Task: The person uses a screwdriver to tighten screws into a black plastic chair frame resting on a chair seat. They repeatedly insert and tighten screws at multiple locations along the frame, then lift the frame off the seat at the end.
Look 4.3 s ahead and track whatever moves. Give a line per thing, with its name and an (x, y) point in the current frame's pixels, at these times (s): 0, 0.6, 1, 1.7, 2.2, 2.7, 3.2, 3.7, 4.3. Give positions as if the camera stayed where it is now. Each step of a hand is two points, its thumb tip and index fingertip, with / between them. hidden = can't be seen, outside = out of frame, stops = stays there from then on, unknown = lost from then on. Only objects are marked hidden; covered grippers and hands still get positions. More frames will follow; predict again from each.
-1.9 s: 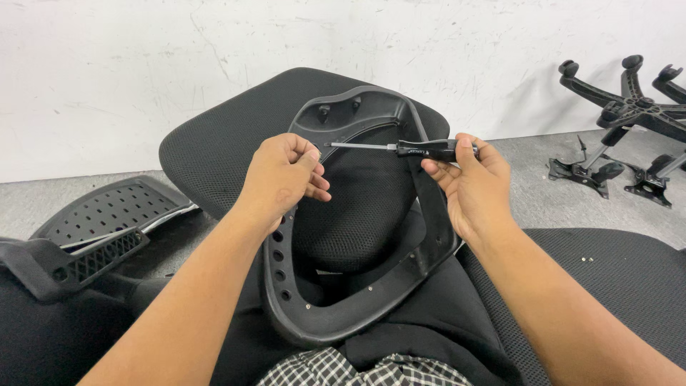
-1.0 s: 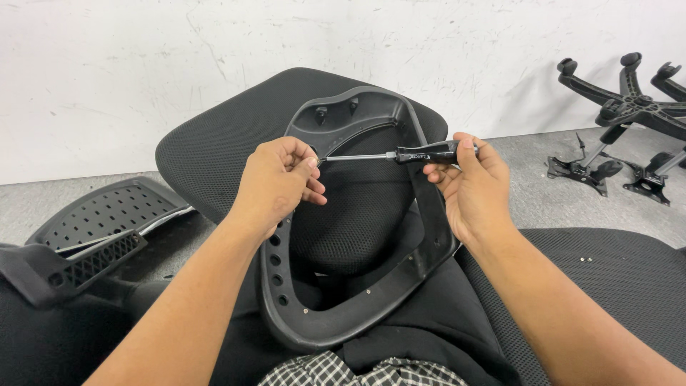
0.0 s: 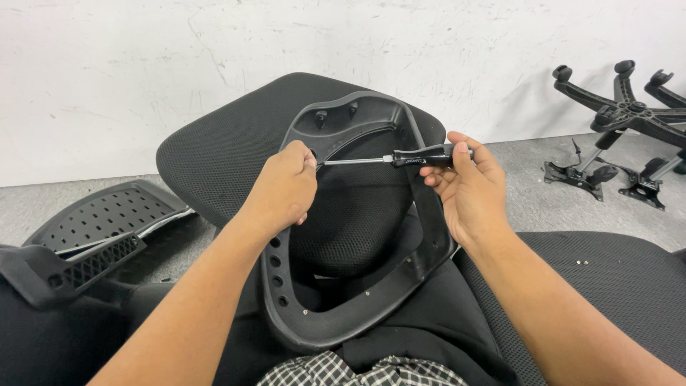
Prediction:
black-handled screwdriver: (399, 158) (388, 155) (389, 153) (387, 158) (388, 156) (398, 149) (423, 148) (423, 154) (419, 155)
small metal screw: (320, 163) (307, 155) (309, 151) hidden hidden (319, 143) (346, 134) (345, 140) (339, 146)
left hand: (309, 159)/(313, 169) (296, 142)/(303, 165) (302, 137)/(305, 159) (307, 144)/(308, 157) (324, 152)/(310, 142) (291, 129)/(288, 129) (299, 167)/(284, 145) (304, 152)/(305, 154) (307, 160)/(309, 163)
right hand: (462, 142)/(448, 136) (442, 145)/(438, 141) (440, 146)/(438, 139) (441, 147)/(437, 142) (442, 146)/(438, 141) (452, 142)/(451, 139) (480, 145)/(481, 145) (481, 148)/(483, 148) (475, 148)/(477, 146)

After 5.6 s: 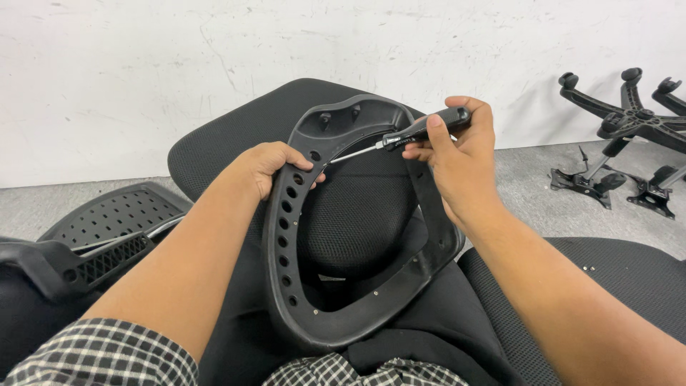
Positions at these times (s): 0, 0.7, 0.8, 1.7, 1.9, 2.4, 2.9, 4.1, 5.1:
black-handled screwdriver: (399, 137) (390, 133) (389, 133) (378, 124) (375, 123) (374, 123) (380, 129) (368, 117) (364, 118)
left hand: (308, 163)/(313, 165) (308, 161)/(312, 166) (308, 161)/(312, 166) (307, 167)/(312, 167) (306, 168)/(311, 168) (307, 156)/(311, 161) (306, 147)/(311, 161) (318, 156)/(310, 165) (307, 167)/(310, 167)
right hand: (434, 117)/(446, 102) (418, 109)/(432, 95) (418, 108)/(431, 94) (404, 97)/(412, 66) (411, 97)/(411, 63) (412, 93)/(414, 63) (433, 97)/(425, 74) (394, 75)/(395, 48) (383, 83)/(382, 53)

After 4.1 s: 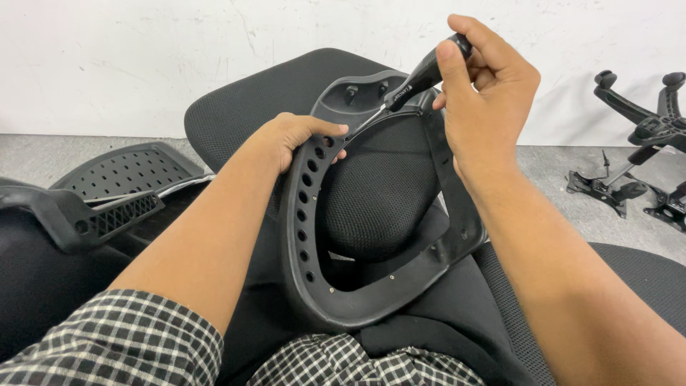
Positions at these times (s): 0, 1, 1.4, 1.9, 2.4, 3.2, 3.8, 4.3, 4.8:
black-handled screwdriver: (406, 92) (403, 92) (402, 92) (389, 81) (397, 87) stops
left hand: (344, 131)/(334, 140) (330, 141)/(333, 143) (331, 143)/(334, 143) (329, 141)/(332, 142) (331, 140)/(331, 143) (333, 141)/(332, 146) (343, 134)/(334, 144) (329, 145)/(331, 148) (340, 118)/(335, 145)
right hand: (442, 47)/(448, 16) (430, 55)/(434, 21) (430, 53)/(435, 16) (406, 39)/(417, 0) (424, 41)/(431, 10) (422, 48)/(425, 9) (418, 55)/(421, 15) (413, 53)/(422, 20) (418, 56)/(427, 34)

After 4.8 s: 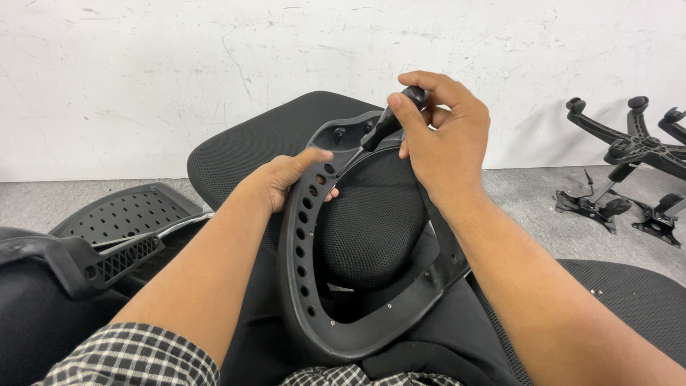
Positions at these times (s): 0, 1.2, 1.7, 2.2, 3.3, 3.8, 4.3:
black-handled screwdriver: (379, 132) (378, 134) (384, 134) (380, 130) (372, 134) (364, 132) (362, 130)
left hand: (329, 156)/(326, 179) (318, 179)/(322, 179) stops
right hand: (394, 103)/(400, 83) (399, 106)/(402, 80) (416, 92)/(407, 71) (415, 95)/(398, 76) (393, 112)/(378, 117) (371, 90)/(377, 104) (385, 113)/(368, 105)

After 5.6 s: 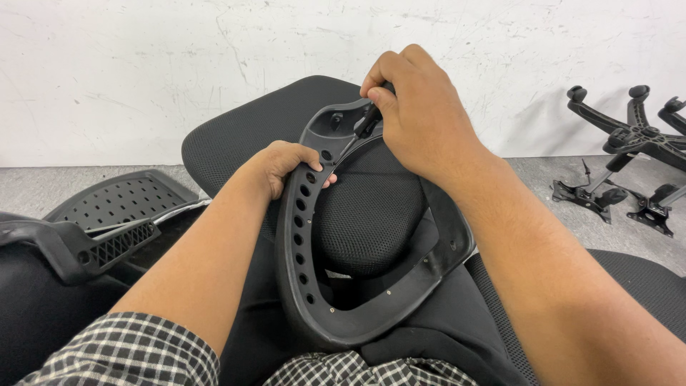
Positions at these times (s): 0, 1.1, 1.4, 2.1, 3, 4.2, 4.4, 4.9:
black-handled screwdriver: (369, 122) (371, 112) (375, 111) (378, 111) (379, 116) (378, 113) (368, 109) (377, 106)
right hand: (373, 91)/(372, 96) (386, 76)/(384, 48) (405, 71)/(396, 39) (412, 73)/(400, 48) (407, 81)/(403, 58) (406, 78)/(396, 54) (390, 71)/(380, 47) (395, 81)/(394, 52)

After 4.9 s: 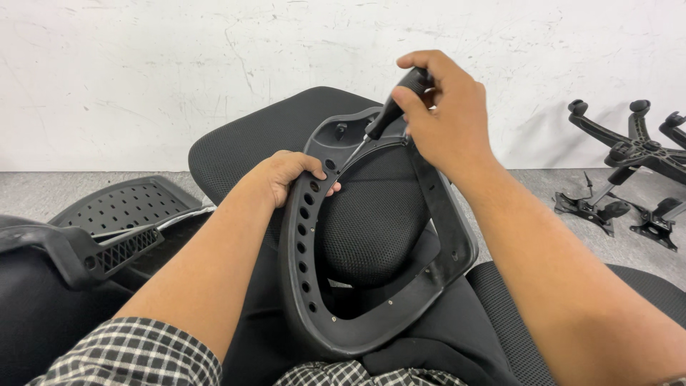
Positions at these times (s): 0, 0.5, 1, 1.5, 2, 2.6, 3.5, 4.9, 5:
black-handled screwdriver: (384, 119) (431, 148) (419, 181) (418, 173) (421, 180) (506, 226) (503, 268) (506, 242) (503, 233)
black plastic chair frame with holes: (376, 233) (374, 233) (329, 228) (327, 233) (337, 227) stops
small metal screw: hidden hidden (598, 290) (598, 290) (598, 290) (591, 286) (583, 282) (569, 253) (560, 242)
left hand: (320, 174)/(328, 176) (316, 153)/(322, 149) (285, 149)/(293, 139) (277, 153)/(269, 152) (363, 161)/(359, 160) (490, 234)/(487, 233) (498, 274)/(486, 278) (505, 244)/(500, 248) (493, 242)/(492, 230)
right hand: (402, 95)/(401, 68) (472, 129)/(483, 122) (471, 165)/(476, 164) (468, 163)/(474, 162) (479, 173)/(476, 174) (541, 231)/(525, 229) (585, 287)/(591, 286) (571, 258)/(561, 259) (560, 245)/(551, 247)

